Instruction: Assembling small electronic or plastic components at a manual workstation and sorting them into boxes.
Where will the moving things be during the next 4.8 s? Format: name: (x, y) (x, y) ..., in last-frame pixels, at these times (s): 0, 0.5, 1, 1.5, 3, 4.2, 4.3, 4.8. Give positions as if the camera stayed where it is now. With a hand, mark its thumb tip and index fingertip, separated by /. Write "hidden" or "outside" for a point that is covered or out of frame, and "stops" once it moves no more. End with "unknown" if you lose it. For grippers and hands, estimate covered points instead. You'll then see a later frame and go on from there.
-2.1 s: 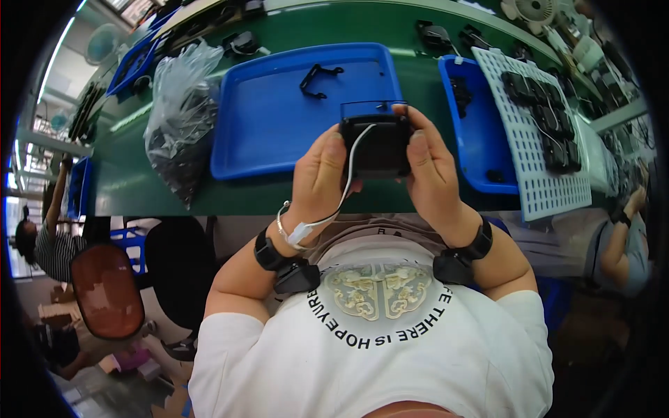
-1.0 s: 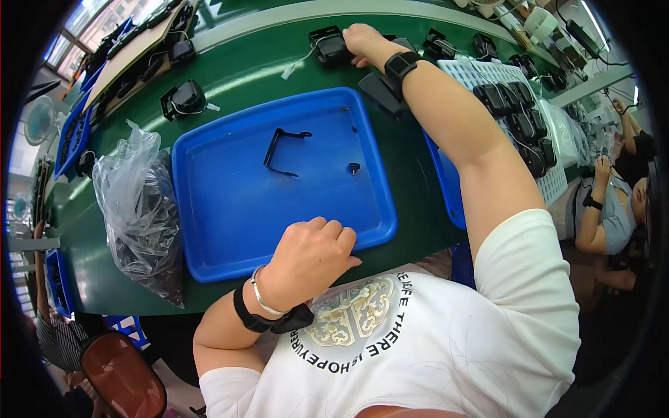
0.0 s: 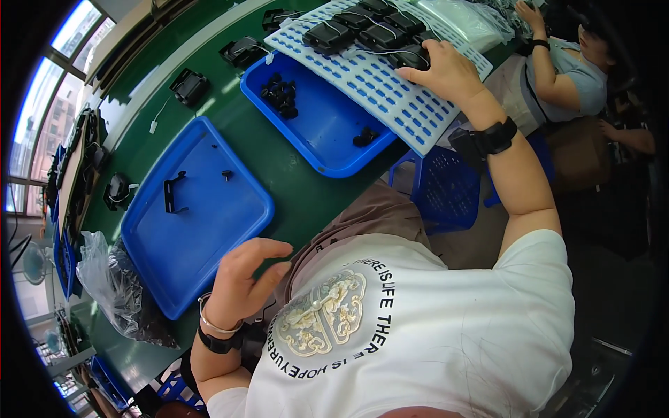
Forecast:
black lamp housing with white wire: (412, 57) (388, 92) (336, 177) (342, 190) (188, 282) (190, 279) (193, 278) (196, 270)
black U-shaped bracket: (172, 193) (172, 193) (172, 193) (172, 193) (172, 193) (196, 280) (201, 275) (213, 264)
left hand: (285, 267)/(284, 249) (356, 251)/(362, 242) (390, 279)/(389, 275) (396, 285)/(391, 281) (192, 290)/(172, 265) (196, 287)/(179, 263) (198, 284)/(184, 260) (187, 277)/(185, 254)
right hand: (404, 73)/(424, 48) (394, 91)/(410, 58) (357, 165)/(360, 105) (344, 188)/(347, 122) (180, 187)/(167, 173) (204, 274)/(189, 251) (206, 269)/(195, 247) (211, 255)/(214, 249)

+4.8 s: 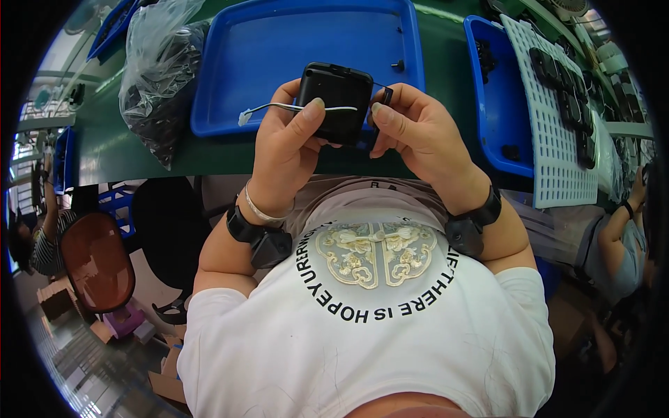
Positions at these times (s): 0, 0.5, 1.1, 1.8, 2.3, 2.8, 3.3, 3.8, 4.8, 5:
black lamp housing with white wire: (334, 103) (336, 93) (325, 109) (337, 120) (341, 130) (344, 140) (358, 143) (357, 141) (352, 130) (353, 130)
black U-shaped bracket: (377, 115) (369, 110) (332, 150) (345, 159) (352, 167) (356, 182) (365, 187) (366, 184) (366, 173) (365, 172)
small black thumb screw: (398, 65) (398, 65) (398, 65) (398, 65) (412, 66) (430, 127) (411, 144) (404, 140) (402, 131) (401, 130)
left hand: (313, 103)/(317, 81) (318, 95)/(317, 71) (325, 130)/(305, 78) (336, 143)/(318, 86) (341, 150)/(324, 92) (347, 166)/(331, 100) (363, 168)/(349, 103) (374, 174)/(353, 103) (369, 155)/(349, 98) (369, 154)/(349, 98)
right hand: (380, 105)/(370, 104) (374, 102)/(367, 108) (527, 132)/(530, 121) (504, 121)/(502, 111) (407, 69)/(403, 55) (416, 127)/(411, 107) (401, 150)/(404, 132) (393, 139)/(402, 129) (393, 135)/(400, 133) (394, 130)/(398, 124)

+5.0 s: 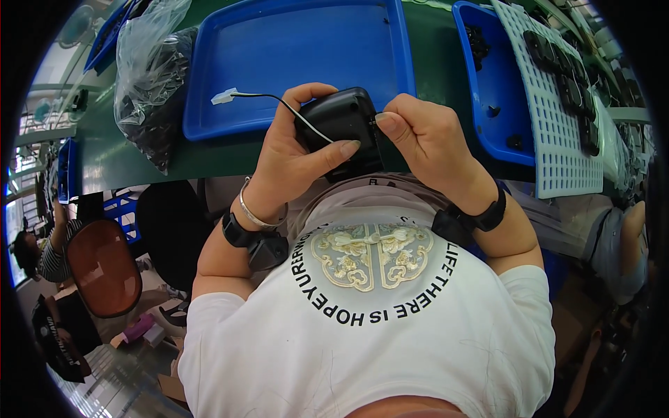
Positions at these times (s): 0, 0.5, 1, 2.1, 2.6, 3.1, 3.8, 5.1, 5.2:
black lamp housing with white wire: (338, 125) (340, 124) (343, 123) (312, 91) (306, 86) (304, 84) (309, 82) (336, 113) (337, 112)
black U-shaped bracket: (355, 168) (359, 167) (363, 165) (350, 118) (350, 109) (345, 112) (350, 118) (351, 165) (352, 164)
small black thumb screw: (378, 120) (378, 115) hidden (345, 76) (342, 74) (339, 71) hidden hidden hidden
right hand: (380, 123)/(386, 117) (386, 111)/(388, 109) (376, 97)/(377, 107) (389, 139)/(364, 73) (376, 138)/(349, 77) (369, 144)/(350, 67) (355, 162)/(335, 82) (365, 120)/(352, 88) (364, 120)/(352, 88)

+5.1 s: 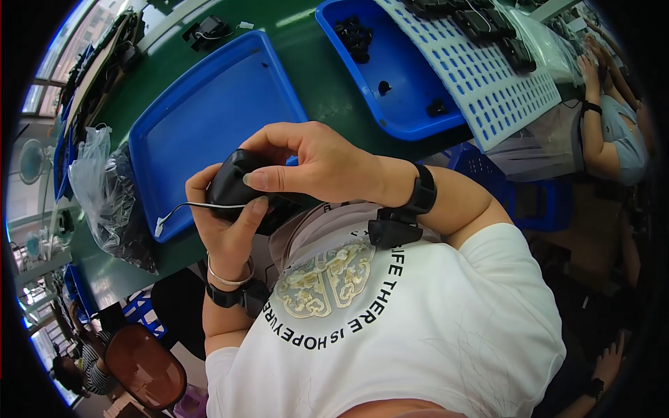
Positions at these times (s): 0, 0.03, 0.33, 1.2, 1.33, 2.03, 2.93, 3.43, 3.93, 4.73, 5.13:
black lamp housing with white wire: (238, 184) (239, 183) (275, 179) (272, 173) (255, 166) (268, 172) (258, 160) (250, 156) (249, 158) (247, 139) (258, 132)
black U-shaped bracket: (275, 216) (275, 215) (303, 204) (260, 135) (233, 130) (242, 137) (230, 144) (222, 142) (219, 146) (222, 131) (247, 116)
small black thumb screw: (384, 88) (384, 88) (384, 88) (379, 69) (340, 136) (290, 161) hidden hidden hidden hidden hidden
left hand: (261, 200)/(217, 163) (262, 201)/(218, 163) (287, 211)/(253, 144) (248, 171)/(260, 142) (228, 166)/(249, 141) (246, 168)/(264, 142) (254, 172)/(236, 133) (245, 169)/(231, 132) (239, 171)/(223, 136) (249, 153)/(226, 119) (270, 145)/(248, 112)
right hand: (254, 184)/(240, 158) (254, 183)/(241, 157) (274, 169)/(263, 148) (385, 80)/(365, 69) (351, 138)/(335, 120) (299, 169)/(288, 150) (288, 159)/(296, 135) (276, 154)/(299, 137) (263, 161)/(282, 138) (267, 118)/(269, 110) (289, 110)/(277, 108)

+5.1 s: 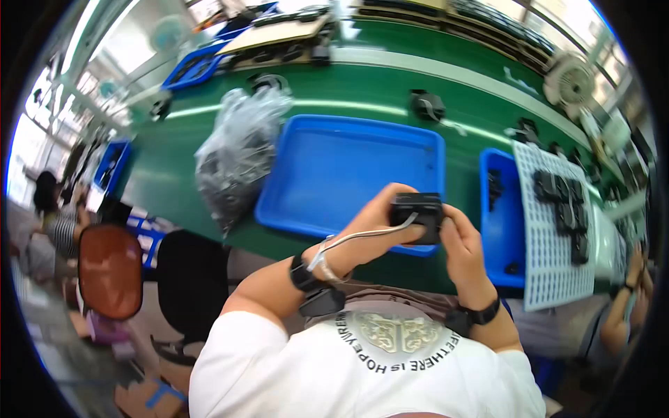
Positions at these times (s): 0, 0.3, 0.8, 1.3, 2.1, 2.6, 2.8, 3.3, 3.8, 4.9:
black lamp housing with white wire: (417, 217) (431, 227) (413, 235) (414, 231) (404, 214) (406, 210) (401, 204) (403, 205) (407, 205) (419, 200)
black U-shaped bracket: (417, 202) (432, 214) (410, 224) (400, 222) (386, 210) (387, 208) (381, 201) (384, 202) (397, 206) (419, 188)
small black thumb screw: hidden hidden hidden (439, 228) (428, 208) (430, 204) (426, 198) (429, 198) (431, 199) hidden
left hand: (422, 233)/(416, 198) (430, 243)/(429, 209) (416, 255)/(416, 215) (415, 243)/(410, 209) (406, 227)/(397, 200) (409, 224)/(397, 197) (405, 218)/(394, 191) (406, 218)/(396, 190) (412, 216)/(403, 191) (424, 216)/(414, 184)
right hand: (444, 218)/(432, 209) (462, 211)/(442, 206) (444, 217)/(430, 226) (432, 265)/(445, 220) (433, 247)/(435, 207) (430, 256)/(435, 203) (438, 268)/(441, 208) (443, 231)/(441, 190) (439, 252)/(435, 201) (449, 208)/(442, 191)

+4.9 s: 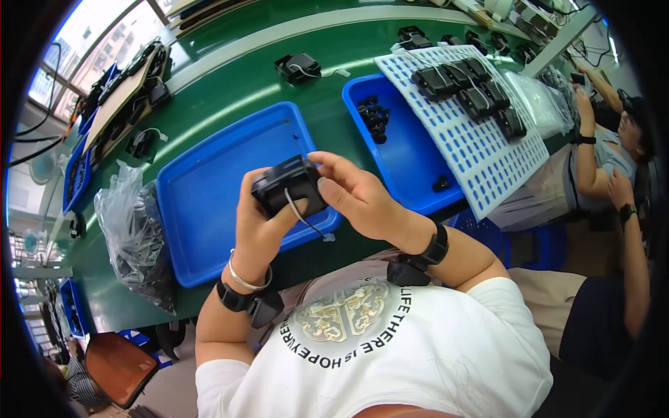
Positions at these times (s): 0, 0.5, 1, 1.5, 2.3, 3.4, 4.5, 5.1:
black lamp housing with white wire: (290, 188) (301, 189) (317, 185) (322, 185) (273, 175) (226, 172) (263, 66) hidden
black U-shaped bracket: (283, 176) (292, 171) (308, 150) (311, 148) (260, 136) (207, 145) (255, 55) hidden
left hand: (303, 201)/(278, 174) (304, 204)/(286, 168) (277, 175)/(302, 164) (291, 189)/(295, 163) (234, 179)/(242, 148) (184, 183)/(193, 157) (325, 255)/(319, 224) (332, 260)/(324, 225)
right hand: (324, 178)/(312, 161) (327, 171)/(310, 172) (347, 165)/(329, 166) (353, 163)/(330, 168) (298, 141)/(273, 156) (240, 134)/(234, 158) (267, 48)/(268, 59) (196, 67)/(209, 50)

